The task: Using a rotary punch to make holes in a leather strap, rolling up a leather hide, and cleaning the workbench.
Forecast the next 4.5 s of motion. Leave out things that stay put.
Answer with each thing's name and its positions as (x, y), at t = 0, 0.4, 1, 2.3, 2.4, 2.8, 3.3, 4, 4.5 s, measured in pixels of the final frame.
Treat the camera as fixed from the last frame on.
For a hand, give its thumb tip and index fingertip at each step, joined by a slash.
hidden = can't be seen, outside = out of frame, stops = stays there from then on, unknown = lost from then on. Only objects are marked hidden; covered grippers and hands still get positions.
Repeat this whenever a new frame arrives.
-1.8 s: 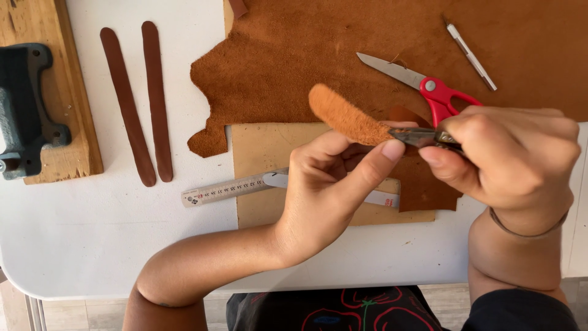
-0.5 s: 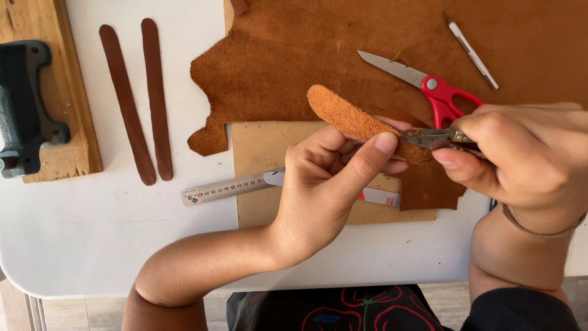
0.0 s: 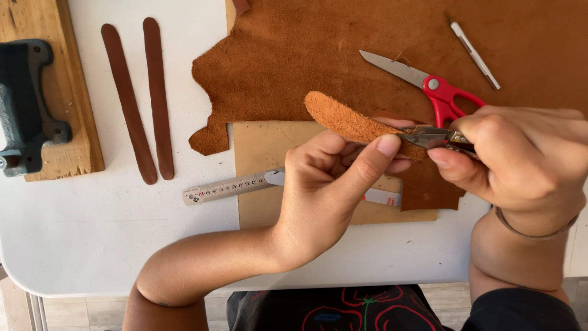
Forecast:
brown leather strap: (372, 130) (374, 129) (373, 124) (377, 123) (378, 122) (373, 123) (373, 122) (364, 117) (369, 111)
metal thread snips: (445, 138) (443, 138) (447, 136) (445, 127) (453, 115) (448, 136) (441, 131) (443, 130) (458, 119)
left hand: (389, 147)/(402, 127) (389, 146)/(398, 142) (379, 138)/(398, 151) (388, 146)/(393, 153) (389, 142)/(393, 124) (383, 140)/(395, 133) (385, 140)/(389, 146) (377, 134)/(386, 153) (385, 128)/(400, 108)
right hand: (444, 149)/(467, 134) (441, 152)/(468, 136) (448, 149)/(468, 134) (442, 143)/(458, 128) (449, 134)/(474, 120) (446, 146)/(467, 134) (437, 147)/(463, 129) (441, 144)/(462, 130) (452, 138)/(478, 120)

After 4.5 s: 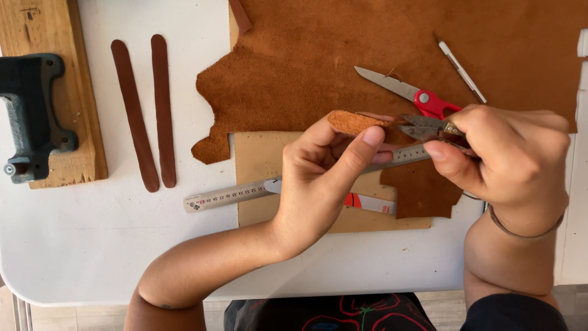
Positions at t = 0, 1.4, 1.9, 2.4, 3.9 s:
brown leather strap: (360, 122) (366, 129) (369, 131) (370, 133) (395, 139)
metal thread snips: (443, 131) (429, 137) (429, 140) (426, 139) (441, 108)
left hand: (374, 137)/(389, 119) (378, 143)/(390, 132) (379, 144)/(398, 135) (379, 144)/(398, 145) (353, 98)/(352, 82)
right hand: (437, 147)/(462, 131) (426, 149)/(450, 138) (429, 153)/(449, 140) (420, 152)/(445, 140) (395, 128)/(413, 131)

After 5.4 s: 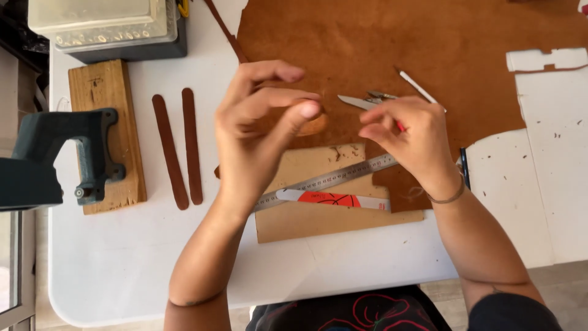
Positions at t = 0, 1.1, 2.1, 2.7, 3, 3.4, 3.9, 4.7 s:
brown leather strap: (314, 121) (341, 115) (305, 155) (289, 168) (208, 150) (181, 147) (182, 146) (190, 146)
left hand: (315, 105)/(316, 96) (246, 69)/(248, 63) (219, 180)/(217, 195) (243, 238)/(238, 242) (204, 213)/(209, 209) (191, 221)/(197, 216) (202, 209)/(187, 211) (201, 213)/(193, 217)
right hand: (361, 133)/(366, 124) (435, 149)/(405, 141) (403, 121)/(396, 132) (330, 101)/(324, 112) (208, 92)/(211, 93) (235, 98)/(234, 97) (208, 180)/(185, 161) (195, 157)/(193, 159)

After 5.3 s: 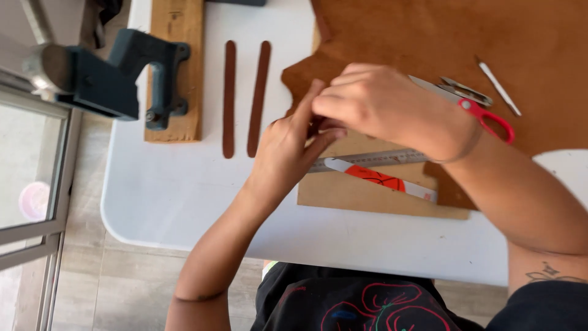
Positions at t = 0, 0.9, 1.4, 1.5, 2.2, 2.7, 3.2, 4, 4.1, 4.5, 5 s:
brown leather strap: (317, 120) (339, 96) (334, 102) (298, 102) (230, 129) (245, 133) stops
metal thread snips: (466, 92) (466, 92) (466, 92) (466, 92) (466, 92) (466, 92) (466, 92) (466, 92) (466, 92) (532, 125) outside
red-handled scissors: (467, 105) (467, 105) (467, 105) (467, 105) (467, 105) (471, 104) (491, 113) outside outside stops
left hand: (343, 135)/(319, 82) (335, 99)/(321, 128) (303, 96)/(291, 129) (265, 106)/(285, 108) (217, 136)/(198, 138) (328, 123)/(357, 116) (336, 112)/(336, 104) (332, 59)/(328, 38) (330, 63)/(325, 38) (391, 115)/(389, 62) (455, 137)/(469, 92)
right hand: (315, 133)/(335, 115) (471, 105)/(485, 101) (420, 116)/(411, 117) (442, 107)/(441, 83) (444, 159)/(463, 150) (462, 120)/(486, 92) (489, 126)/(501, 101) outside outside (523, 140)/(530, 134) outside

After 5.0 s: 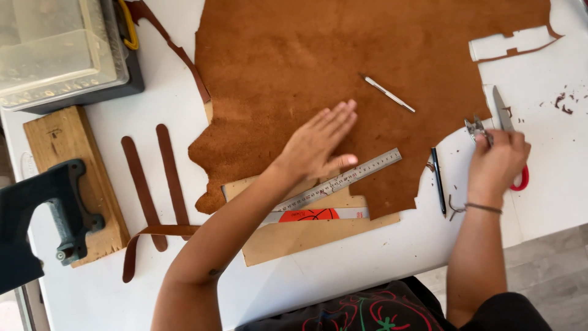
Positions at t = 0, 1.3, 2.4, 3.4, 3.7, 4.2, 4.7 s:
metal thread snips: (479, 131) (544, 133) stops
steel ruler: (311, 195) (313, 201) (318, 196) (324, 208) stops
large brown leather hide: (331, 74) (331, 74) (331, 74) (331, 74) (338, 58) (344, 41) (341, 77)
left hand: (355, 162)/(355, 113) (341, 190)/(331, 184) (342, 184)/(340, 183) outside outside outside/(203, 7) (310, 166)/(302, 119)
right hand: (482, 136)/(488, 131) (487, 137)/(506, 135) (498, 140)/(515, 131) outside outside outside (392, 126)/(378, 83)

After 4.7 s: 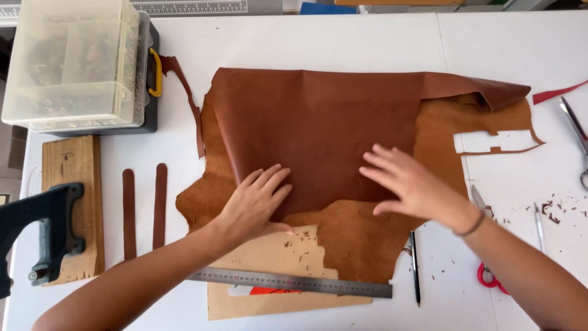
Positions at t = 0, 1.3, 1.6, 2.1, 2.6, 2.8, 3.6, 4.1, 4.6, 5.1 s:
large brown leather hide: (335, 152) (332, 156) (322, 165) (332, 159) (331, 154) (334, 153) stops
left hand: (288, 233)/(288, 187) (245, 146)/(240, 149) (210, 122)/(171, 88) (207, 136)/(221, 130) (272, 151)/(285, 144) (282, 166)/(294, 158) (289, 162)/(313, 152) (287, 129)/(307, 102) (308, 167)/(314, 138) (289, 143)/(321, 130)
right hand: (370, 211)/(362, 170) (394, 156)/(379, 136) (404, 135)/(386, 135) (381, 179)/(372, 150) (380, 147)/(382, 149) (363, 169)/(364, 163) (349, 176)/(336, 149) (363, 124)/(362, 129) (341, 169)/(339, 139) (359, 141)/(338, 130)

